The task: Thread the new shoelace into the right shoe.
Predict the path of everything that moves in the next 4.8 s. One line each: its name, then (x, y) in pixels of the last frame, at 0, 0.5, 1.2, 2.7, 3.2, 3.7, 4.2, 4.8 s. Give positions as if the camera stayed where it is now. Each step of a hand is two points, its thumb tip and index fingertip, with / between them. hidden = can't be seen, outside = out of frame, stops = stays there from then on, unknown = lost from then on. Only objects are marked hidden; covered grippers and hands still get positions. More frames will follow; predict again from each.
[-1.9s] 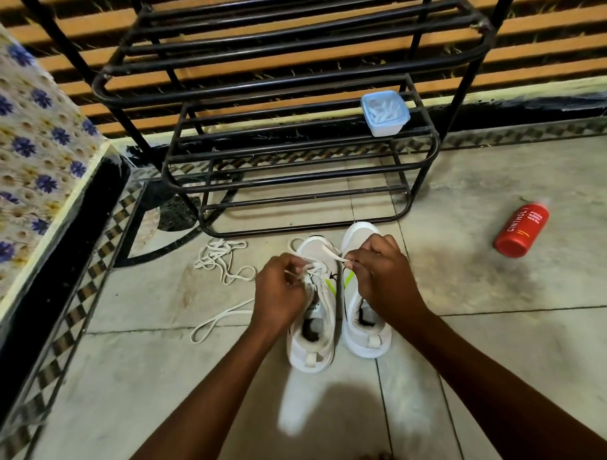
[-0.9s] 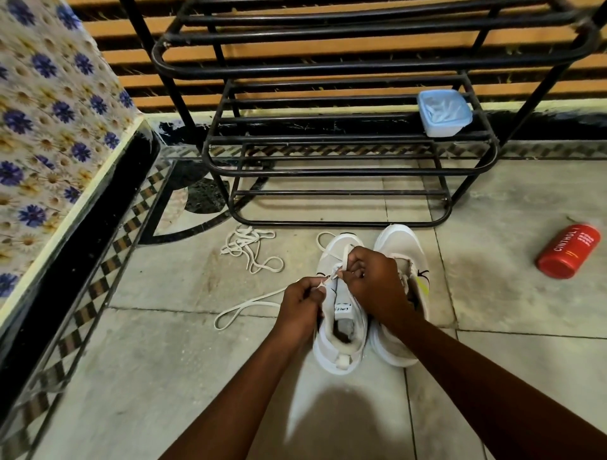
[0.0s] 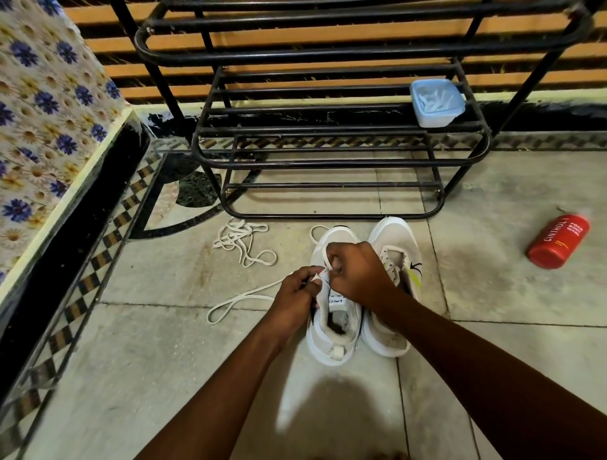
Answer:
white flat shoelace: (325, 265) (331, 268) (332, 261) (302, 263) (318, 259) (325, 253) (332, 249) (307, 248)
left hand: (317, 282)/(328, 273) (318, 281)/(328, 274) (326, 267)/(328, 274) (252, 226)/(255, 227) (304, 241)/(305, 257) (317, 242)/(308, 243) (317, 252)/(336, 232) (278, 231)/(287, 233)
right hand: (335, 275)/(339, 269) (333, 275)/(345, 268) (341, 269)/(342, 264) (342, 286)/(333, 293) (343, 287)/(331, 281) (341, 290)/(333, 271) (344, 289)/(337, 272) (339, 273)/(346, 261)

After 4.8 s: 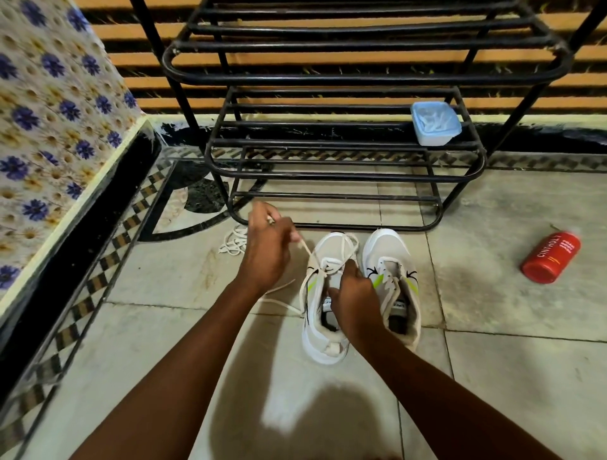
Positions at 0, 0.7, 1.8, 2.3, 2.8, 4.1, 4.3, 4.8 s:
white sneaker with neon green marks: (325, 298) (326, 297) (326, 298) (328, 299) (333, 298) (334, 298) (336, 297) (340, 298)
white flat shoelace: (311, 254) (303, 265) (311, 281) (304, 276) (319, 222) (323, 263) (326, 263) (330, 264)
left hand: (284, 237)/(292, 240) (291, 230)/(295, 244) (305, 284)/(308, 282) (308, 233)/(307, 232) (282, 231)/(286, 234) (320, 268)/(311, 269) (335, 270)/(326, 272) (336, 272)/(323, 280)
right hand: (340, 280)/(348, 269) (337, 289)/(348, 270) (343, 290)/(346, 273) (328, 275)/(326, 235) (355, 211)/(345, 220) (336, 289)/(346, 269) (349, 284)/(350, 268) (358, 287)/(352, 269)

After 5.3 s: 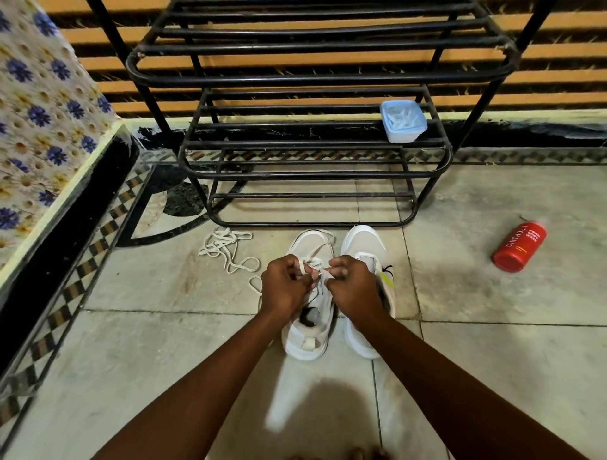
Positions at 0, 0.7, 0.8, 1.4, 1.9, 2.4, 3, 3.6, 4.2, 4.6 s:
white flat shoelace: (308, 263) (306, 265) (306, 264) (306, 265) (307, 264) (304, 264) (313, 261) (318, 259) (320, 251) (322, 266)
left hand: (316, 276)/(304, 281) (314, 274)/(306, 271) (315, 274)/(307, 271) (318, 273)/(310, 272) (317, 274)/(308, 272) (315, 273)/(312, 272) (317, 277)/(306, 264) (321, 276)/(309, 258) (318, 280)/(310, 265) (317, 283)/(308, 266)
right hand: (329, 282)/(329, 266) (331, 282)/(333, 268) (331, 283)/(332, 268) (330, 284)/(333, 266) (323, 278)/(329, 263) (329, 270)/(326, 270) (337, 268)/(333, 260) (354, 265)/(343, 259) (352, 240)/(343, 241) (357, 271)/(350, 271)

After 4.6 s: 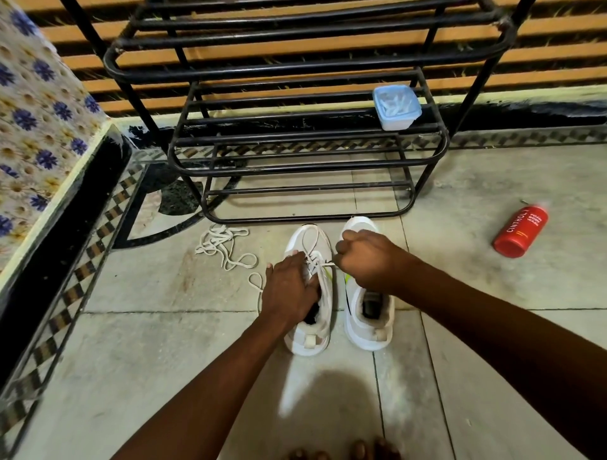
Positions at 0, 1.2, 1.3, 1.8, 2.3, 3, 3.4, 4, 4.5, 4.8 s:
white flat shoelace: (319, 260) (322, 252) (323, 251) (329, 225) (313, 212) (329, 233) (318, 235) (303, 255) stops
left hand: (314, 277)/(305, 260) (314, 280)/(305, 254) (316, 277)/(307, 258) (336, 240)/(335, 224) (270, 200)/(274, 201) (311, 225)/(311, 214) (309, 280)/(300, 260) (289, 286)/(292, 278) stops
right hand: (354, 263)/(347, 264) (328, 235)/(338, 244) (326, 234)/(337, 241) (335, 205)/(348, 212) (381, 237)/(378, 236) (398, 244)/(386, 245) (343, 250)/(346, 250) (312, 262)/(315, 263) (306, 262)/(300, 259) (300, 267)/(302, 261)

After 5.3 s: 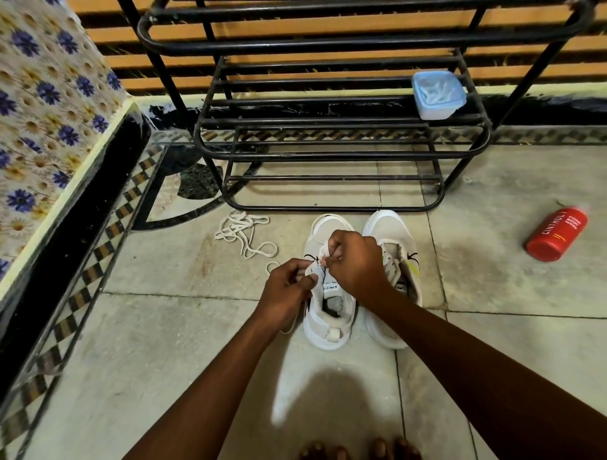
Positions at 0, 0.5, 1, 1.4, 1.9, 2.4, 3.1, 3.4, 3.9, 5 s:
white flat shoelace: (324, 248) (324, 246) (323, 245) (321, 244) (328, 253) (309, 245) (301, 244) (313, 261) (304, 258) (317, 236)
left hand: (313, 280)/(316, 271) (319, 274)/(323, 269) (319, 274)/(320, 267) (318, 275)/(320, 266) (317, 263)/(320, 269) (271, 226)/(279, 222) (264, 208)/(270, 214) (311, 263)/(307, 261) (288, 229)/(286, 239) (317, 214)/(313, 214)
right hand: (324, 263)/(333, 258) (326, 265)/(330, 261) (336, 263)/(330, 268) (326, 264)/(321, 270) (334, 276)/(334, 270) (341, 282)/(333, 283) (342, 286)/(336, 289) (340, 283)/(334, 285) (341, 288)/(334, 286) (319, 249)/(318, 217)

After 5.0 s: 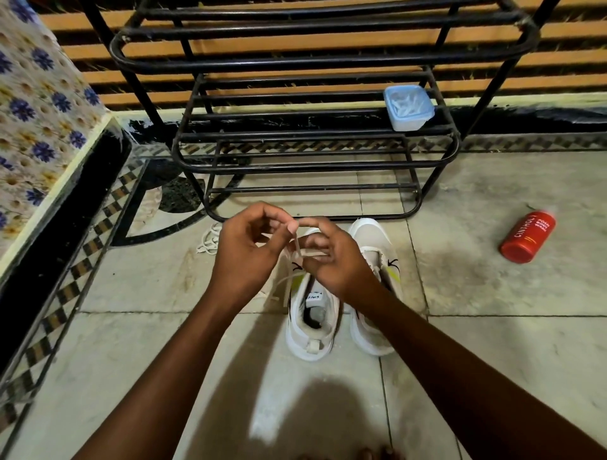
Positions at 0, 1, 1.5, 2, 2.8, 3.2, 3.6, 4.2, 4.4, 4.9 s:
white flat shoelace: (296, 247) (275, 244) (282, 257) (309, 260) (315, 260) (315, 261) (313, 264) (314, 264) stops
left hand: (294, 225)/(291, 225) (204, 284)/(210, 280) (265, 266)/(263, 269) (301, 274)/(296, 270) (313, 276)/(301, 272) (315, 276)/(303, 276) (323, 278)/(307, 274) (323, 275)/(302, 261) (321, 276)/(304, 262) (325, 278)/(326, 273)
right hand: (299, 260)/(297, 228) (337, 214)/(335, 218) (329, 241)/(334, 228) (333, 283)/(330, 270) (341, 283)/(338, 264) (338, 284)/(339, 263) (334, 283)/(339, 263) (333, 287)/(336, 267) (330, 285)/(334, 268) (346, 279)/(332, 277)

